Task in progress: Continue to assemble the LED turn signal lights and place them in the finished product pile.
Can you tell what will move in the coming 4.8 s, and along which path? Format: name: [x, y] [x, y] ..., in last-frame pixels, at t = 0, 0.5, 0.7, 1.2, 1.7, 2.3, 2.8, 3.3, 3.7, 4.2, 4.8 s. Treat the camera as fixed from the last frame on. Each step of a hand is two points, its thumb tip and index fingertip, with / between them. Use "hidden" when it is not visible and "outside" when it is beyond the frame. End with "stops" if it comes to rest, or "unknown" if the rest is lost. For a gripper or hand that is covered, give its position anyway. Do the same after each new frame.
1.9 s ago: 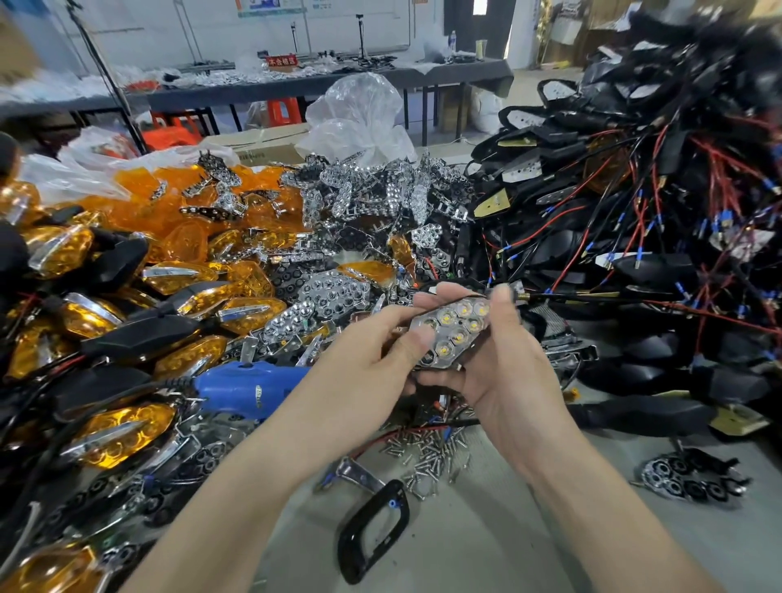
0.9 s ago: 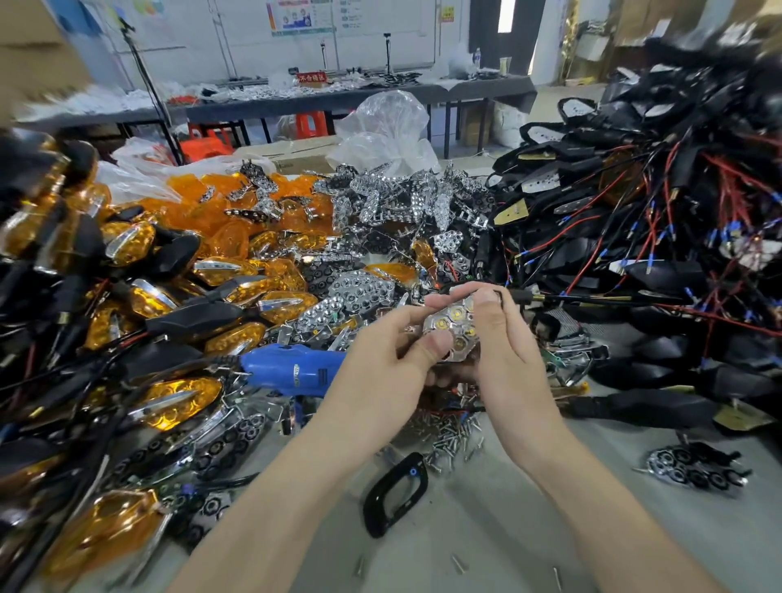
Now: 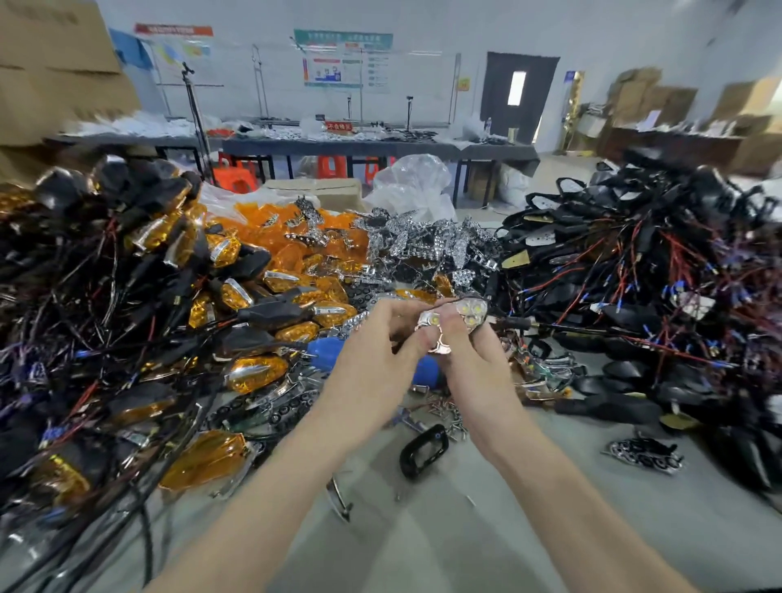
black turn signal housing with chrome LED reflector and cable: [452, 320] [476, 344] [466, 329] [516, 327] [516, 385] [516, 395] [506, 361] stops
amber lens cover: [414, 295] [414, 295] [414, 295] [414, 295] [414, 295] [414, 295] [414, 295] [414, 295] [406, 298] [429, 310] [437, 328]
chrome trim strip: [413, 423] [413, 423] [413, 423] [413, 423] [417, 401] [423, 372] [365, 291] [342, 291] [331, 288] [383, 307] [394, 312]
left hand: [433, 322]/[427, 307] [369, 387]/[383, 382] [356, 391]/[367, 386] [379, 389]/[387, 388] [420, 412]/[424, 398] [409, 375]/[414, 367] [362, 302]/[359, 296] [345, 305]/[336, 296] [335, 304]/[324, 293] [392, 317]/[384, 308] [407, 324]/[407, 319]
right hand: [443, 301]/[425, 302] [492, 326]/[482, 336] [484, 312]/[468, 322] [523, 318]/[507, 318] [515, 378]/[514, 366] [519, 381]/[513, 363] [446, 310]/[440, 302] [406, 283]/[414, 303] [396, 302]/[418, 315] [451, 283]/[414, 292] [459, 307]/[424, 306]

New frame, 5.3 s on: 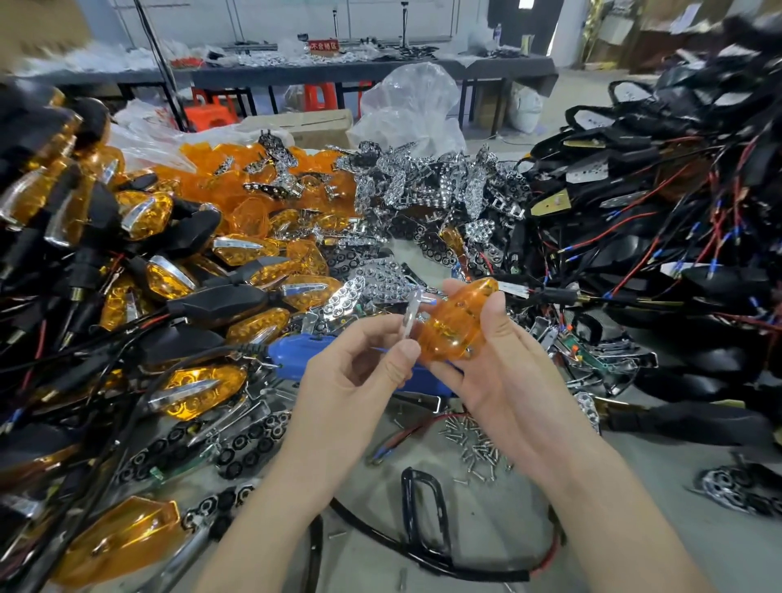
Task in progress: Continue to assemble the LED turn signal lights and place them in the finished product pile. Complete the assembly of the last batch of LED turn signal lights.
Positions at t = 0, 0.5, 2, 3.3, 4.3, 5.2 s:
amber lens cover: [455, 322] [446, 331] [453, 356] [433, 336] [437, 337] [429, 340]
chrome trim strip: [411, 314] [419, 319] [444, 350] hidden hidden hidden
left hand: [411, 349]/[419, 328] [412, 349]/[419, 305] [447, 381]/[437, 338] [393, 339]/[406, 316] [414, 350]/[426, 346] [397, 347]/[412, 339]
right hand: [489, 289]/[436, 279] [474, 296]/[423, 289] [455, 316]/[430, 314] [423, 332]/[418, 322] [421, 342]/[407, 340] [412, 339]/[408, 333]

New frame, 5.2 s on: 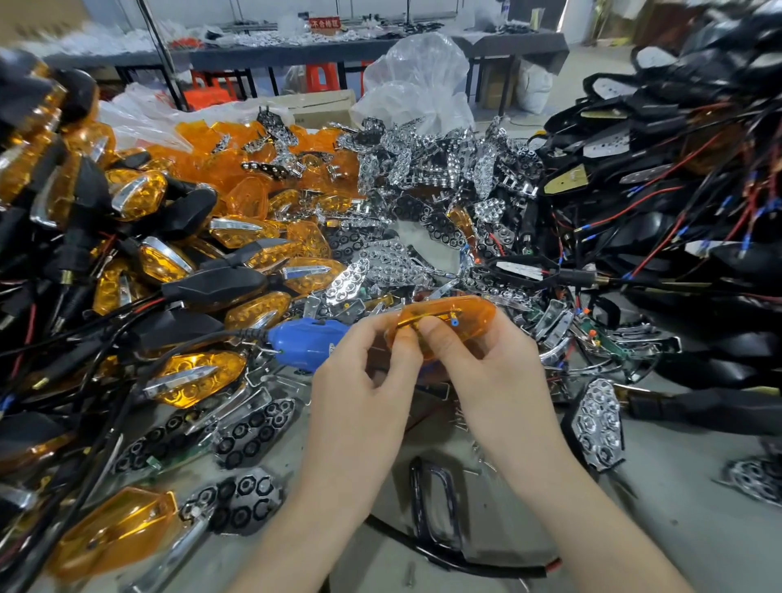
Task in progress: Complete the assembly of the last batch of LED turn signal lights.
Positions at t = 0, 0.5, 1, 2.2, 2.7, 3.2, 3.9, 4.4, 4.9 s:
black turn signal housing with chrome LED reflector and cable: [598, 423] [598, 423] [598, 423] [519, 305] [499, 301] [496, 302] [501, 304] [495, 309] [476, 322]
amber lens cover: [442, 323] [455, 322] [482, 334] [385, 276] [390, 281] [417, 277] [411, 295] [411, 307] [418, 324]
chrome trim strip: hidden hidden hidden hidden hidden [403, 293] [397, 304] [397, 316] [403, 330]
left hand: [408, 329]/[425, 320] [425, 331]/[437, 328] [447, 353]/[460, 343] [363, 305]/[376, 292] [398, 317]/[407, 285] [418, 331]/[425, 286] [443, 348]/[430, 269] [434, 361]/[422, 276] [439, 373]/[421, 282]
right hand: [424, 321]/[420, 315] [434, 319]/[430, 321] [636, 361]/[622, 353] [501, 308]/[487, 305] [489, 311]/[465, 303] [484, 308]/[466, 273] [482, 331]/[470, 269] [474, 343]/[458, 273] [443, 362]/[447, 286]

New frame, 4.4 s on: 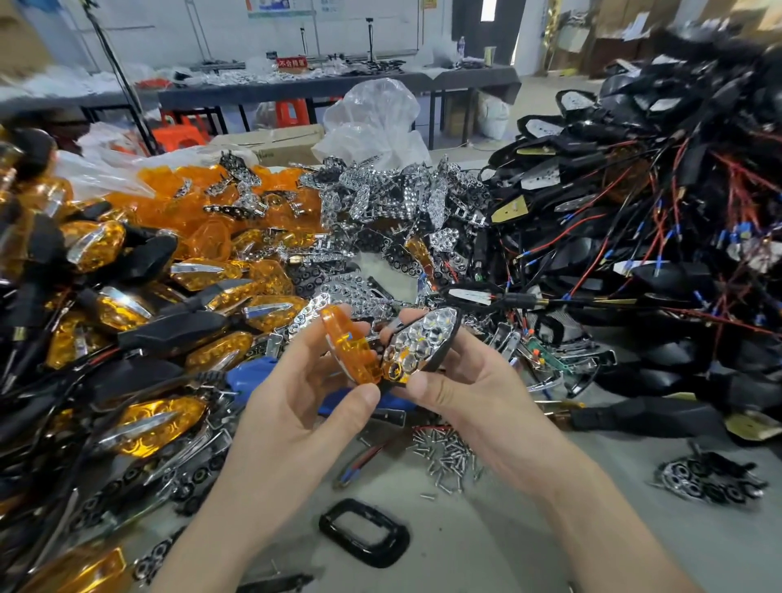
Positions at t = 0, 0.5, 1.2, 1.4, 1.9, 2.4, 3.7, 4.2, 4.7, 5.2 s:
black turn signal housing with chrome LED reflector and cable: [422, 345] [408, 356] [407, 360] [407, 361] [419, 366] [399, 344] [383, 358] [373, 371] [379, 390] [377, 387]
amber lens cover: [349, 346] [359, 360] [379, 365] [379, 366] [394, 365] [404, 360] [387, 376] [379, 384] [377, 368] [382, 364]
chrome trim strip: [337, 356] [345, 368] [358, 372] [358, 373] [378, 373] [396, 381] [391, 394] [368, 397] [365, 360] hidden
left hand: [373, 395]/[358, 317] [380, 405]/[361, 321] [382, 413]/[388, 336] [381, 412]/[389, 336] [394, 419]/[392, 339] [395, 390]/[388, 323] [375, 379]/[386, 331] [368, 375]/[392, 355] [407, 409]/[404, 350] [382, 385]/[390, 343]
right hand: [400, 378]/[393, 311] [381, 395]/[383, 324] [379, 406]/[373, 349] [378, 407]/[373, 351] [372, 382]/[376, 334] [402, 374]/[392, 313] [409, 370]/[382, 349] [390, 381]/[358, 346] [408, 381]/[401, 338] [409, 371]/[395, 329]

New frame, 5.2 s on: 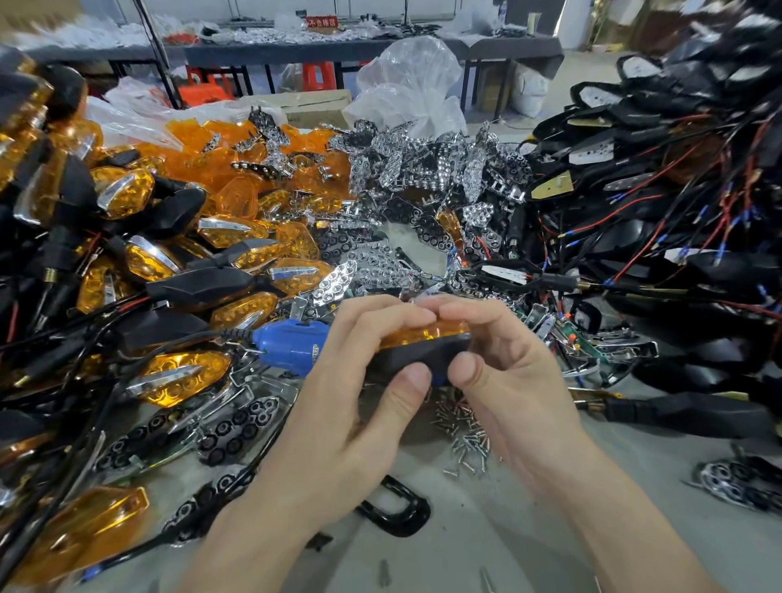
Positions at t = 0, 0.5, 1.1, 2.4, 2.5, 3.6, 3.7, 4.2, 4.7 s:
black turn signal housing with chrome LED reflector and cable: [418, 357] [413, 360] [426, 342] [423, 325] [425, 327] [442, 322] [445, 317] [507, 296] [505, 298]
amber lens cover: [425, 333] [417, 339] [430, 319] [450, 286] [454, 289] [462, 285] [462, 280] hidden hidden
left hand: [423, 355]/[432, 312] [420, 357]/[434, 333] [438, 361]/[425, 301] [391, 325]/[406, 301] [394, 328]/[413, 304] [416, 329]/[426, 298] [418, 330]/[431, 297] [487, 429]/[481, 423] [507, 464]/[492, 438]
right hand: [459, 341]/[441, 296] [452, 365]/[439, 324] [469, 316]/[450, 305] [440, 325]/[427, 285] [441, 326]/[430, 290] [440, 332]/[415, 286] [438, 325]/[417, 288] [506, 283]/[479, 279] [508, 278]/[483, 278]

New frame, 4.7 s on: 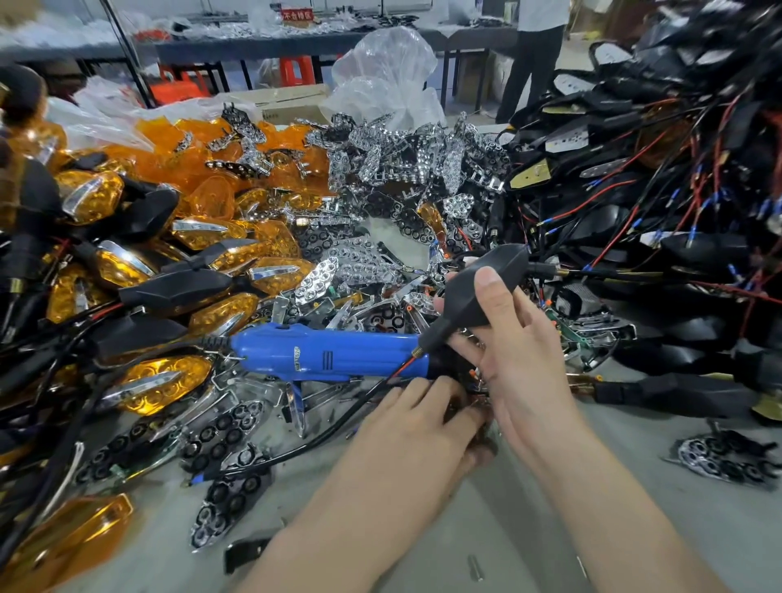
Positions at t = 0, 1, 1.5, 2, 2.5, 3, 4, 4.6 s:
black turn signal housing with chrome LED reflector and cable: [480, 287] [510, 311] [505, 305] [502, 302] [452, 320] [429, 330] [440, 325] [470, 325]
amber lens cover: hidden hidden hidden hidden hidden [466, 300] [479, 291] hidden
left hand: [490, 452]/[475, 428] [441, 428]/[452, 413] [457, 412]/[461, 408] [468, 410]/[480, 402] [402, 335]/[412, 324] [396, 336]/[398, 288] [414, 355]/[411, 291] [417, 352]/[428, 314]
right hand: [482, 267]/[459, 268] [511, 271]/[506, 282] [533, 257]/[496, 273] [543, 254]/[490, 277] [472, 278]/[428, 296] [440, 303]/[401, 298] [458, 292]/[410, 290] [497, 278]/[452, 295]

